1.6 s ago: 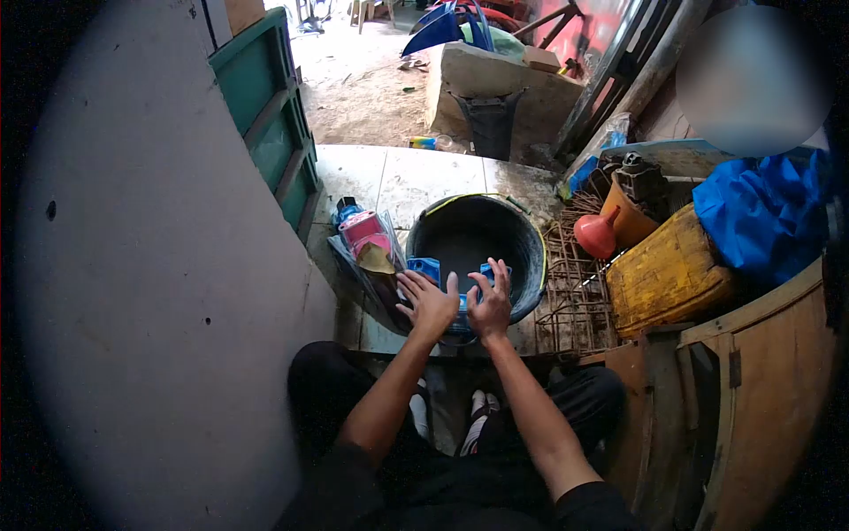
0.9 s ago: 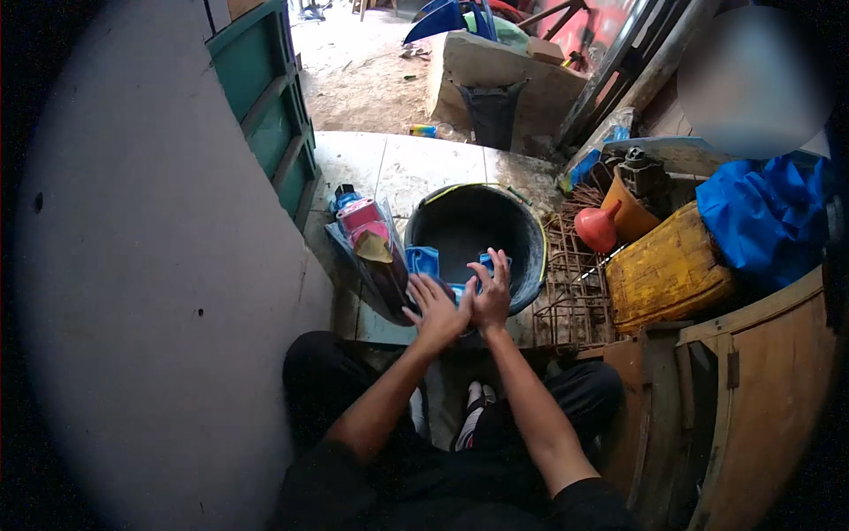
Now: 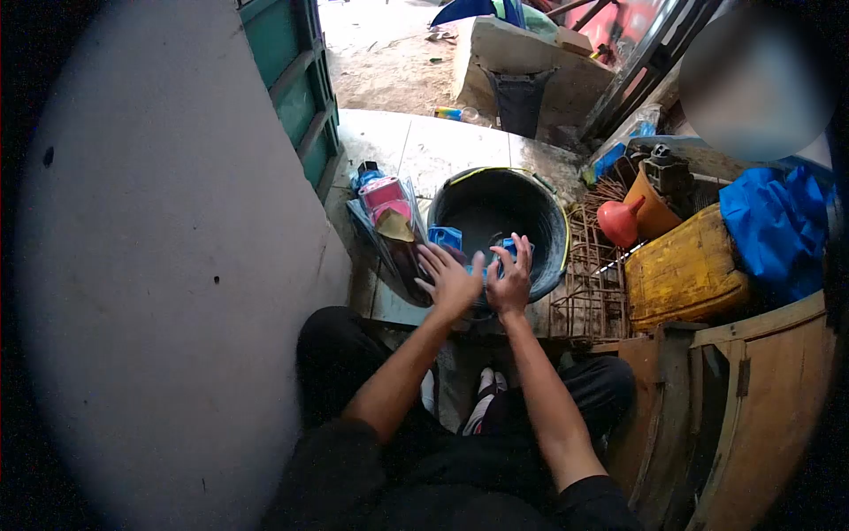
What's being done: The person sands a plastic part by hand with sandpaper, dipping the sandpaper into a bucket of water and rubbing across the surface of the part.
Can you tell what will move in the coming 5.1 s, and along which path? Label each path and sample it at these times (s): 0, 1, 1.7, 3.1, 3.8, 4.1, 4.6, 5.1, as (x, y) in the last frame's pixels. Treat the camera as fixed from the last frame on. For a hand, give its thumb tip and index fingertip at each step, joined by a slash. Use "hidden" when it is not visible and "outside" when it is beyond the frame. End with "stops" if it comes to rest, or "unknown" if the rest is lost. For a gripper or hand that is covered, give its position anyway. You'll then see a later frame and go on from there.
grey sandpaper piece: (455, 259) (465, 265) (463, 261) (465, 274) (462, 275) (459, 276) (466, 288) (446, 268)
left hand: (481, 255)/(427, 246) (487, 257)/(437, 253) (483, 258)/(437, 252) (484, 271)/(436, 263) (481, 267)/(432, 268) (477, 268)/(429, 272) (487, 285)/(438, 284) (464, 256)/(418, 267)

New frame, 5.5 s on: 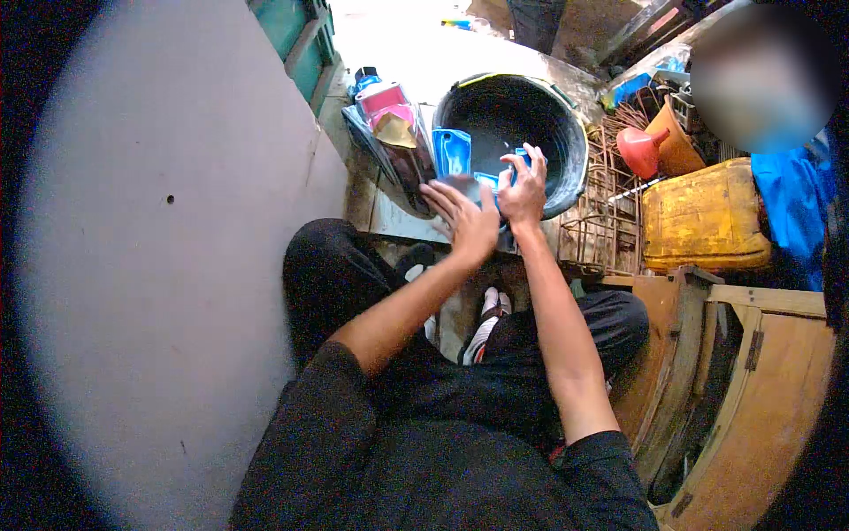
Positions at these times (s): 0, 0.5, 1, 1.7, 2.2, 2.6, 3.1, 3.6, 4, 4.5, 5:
grey sandpaper piece: (462, 187) (454, 180) (474, 207) (459, 183) (478, 200) (472, 182) (477, 172) (458, 142) (474, 158) (465, 134) (482, 159)
left hand: (485, 182)/(428, 185) (478, 165)/(421, 181) (505, 209)/(441, 206) (481, 169)/(425, 180) (503, 196)/(446, 189) (502, 178)/(438, 174) (497, 172)/(449, 159) (482, 147)/(442, 135) (494, 159)/(461, 134) (487, 139)/(446, 116) (506, 169)/(465, 142)

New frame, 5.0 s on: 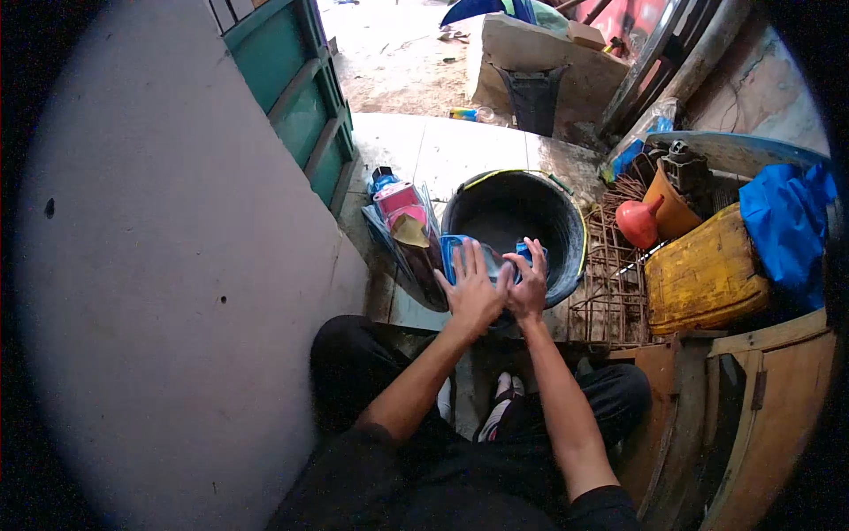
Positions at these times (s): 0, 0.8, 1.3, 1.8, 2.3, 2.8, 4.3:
grey sandpaper piece: (486, 259) (482, 265) (456, 241) (479, 254) (475, 250) (470, 246) (456, 245)
left hand: (507, 267)/(470, 243) (503, 275)/(464, 251) (478, 244)/(437, 234) (504, 266)/(463, 244) unknown

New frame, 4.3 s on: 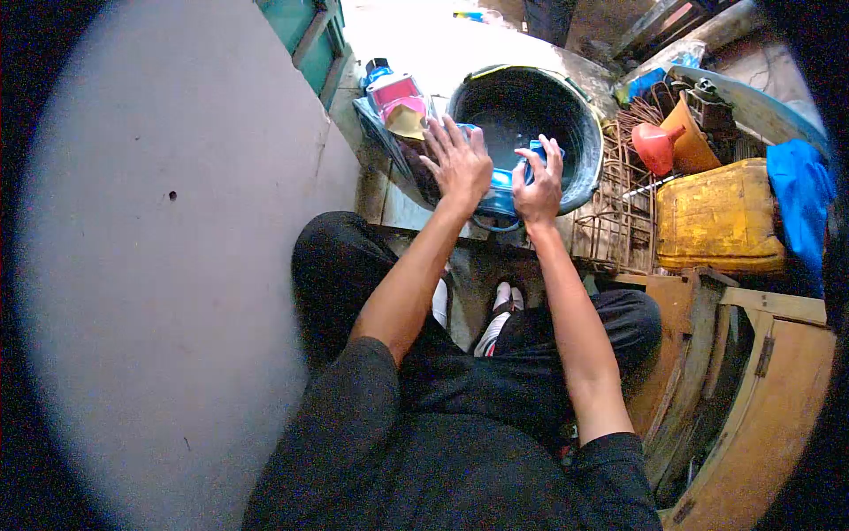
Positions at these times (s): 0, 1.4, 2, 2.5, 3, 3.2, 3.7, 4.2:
grey sandpaper piece: (463, 135) (467, 135) (467, 145) (465, 134) (466, 135) (471, 150) (464, 139) (455, 131)
left hand: (486, 142)/(445, 123) (477, 135)/(410, 136) (478, 141)/(415, 140) (475, 138)/(412, 136) (474, 134)/(407, 139) (482, 148)/(415, 149) (474, 136)/(411, 144) (462, 129)/(401, 142)

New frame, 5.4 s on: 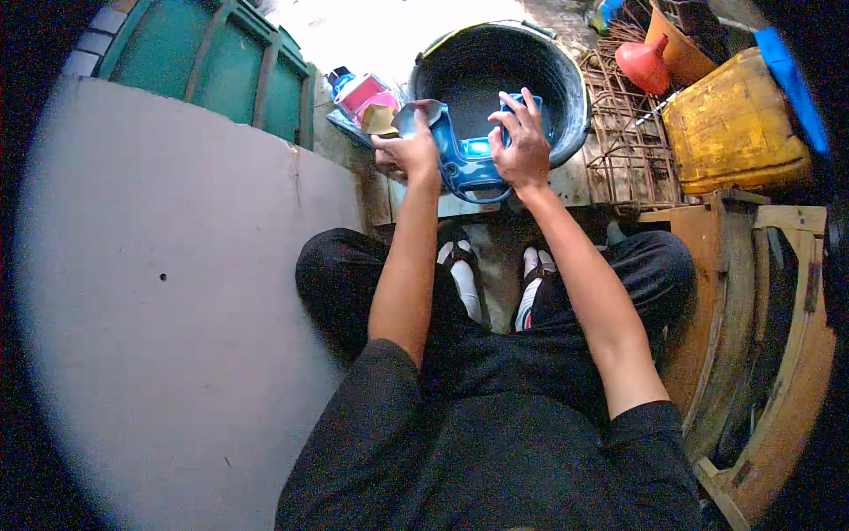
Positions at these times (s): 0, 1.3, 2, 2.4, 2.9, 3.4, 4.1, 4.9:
grey sandpaper piece: (418, 115) (409, 117) (413, 122) (420, 137) (409, 115) (424, 140) (437, 148) (422, 118)
left hand: (423, 107)/(367, 140) (412, 110)/(385, 134) (419, 115)/(385, 145) (423, 124)/(392, 151) (412, 107)/(382, 139) (430, 134)/(393, 162) (448, 142)/(398, 166) (424, 111)/(381, 136)

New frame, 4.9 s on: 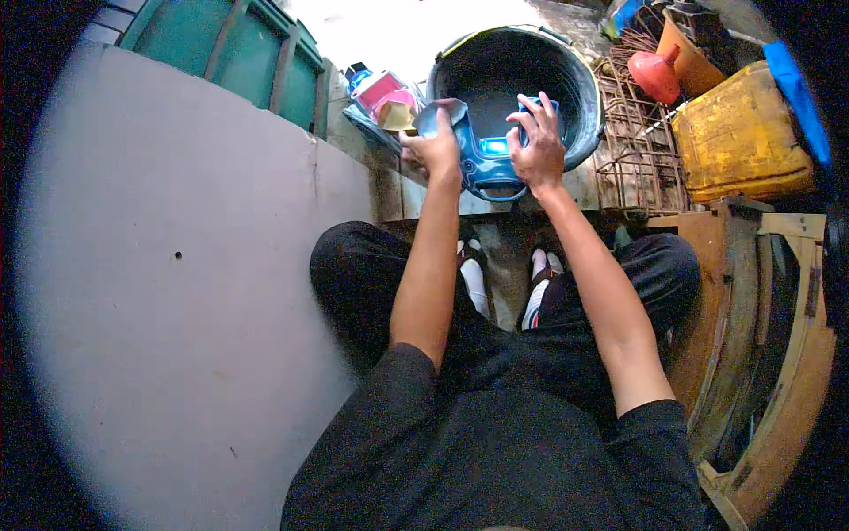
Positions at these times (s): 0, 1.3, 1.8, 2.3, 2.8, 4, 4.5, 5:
grey sandpaper piece: (440, 115) (447, 113) (449, 129) (445, 108) (450, 129) (458, 129) (458, 117) (460, 136)
left hand: (443, 109)/(398, 132) (453, 111)/(399, 131) (456, 123)/(402, 141) (447, 104)/(397, 127) (456, 127)/(400, 144) (470, 124)/(408, 136) (464, 110)/(406, 123) (470, 132)/(410, 139)

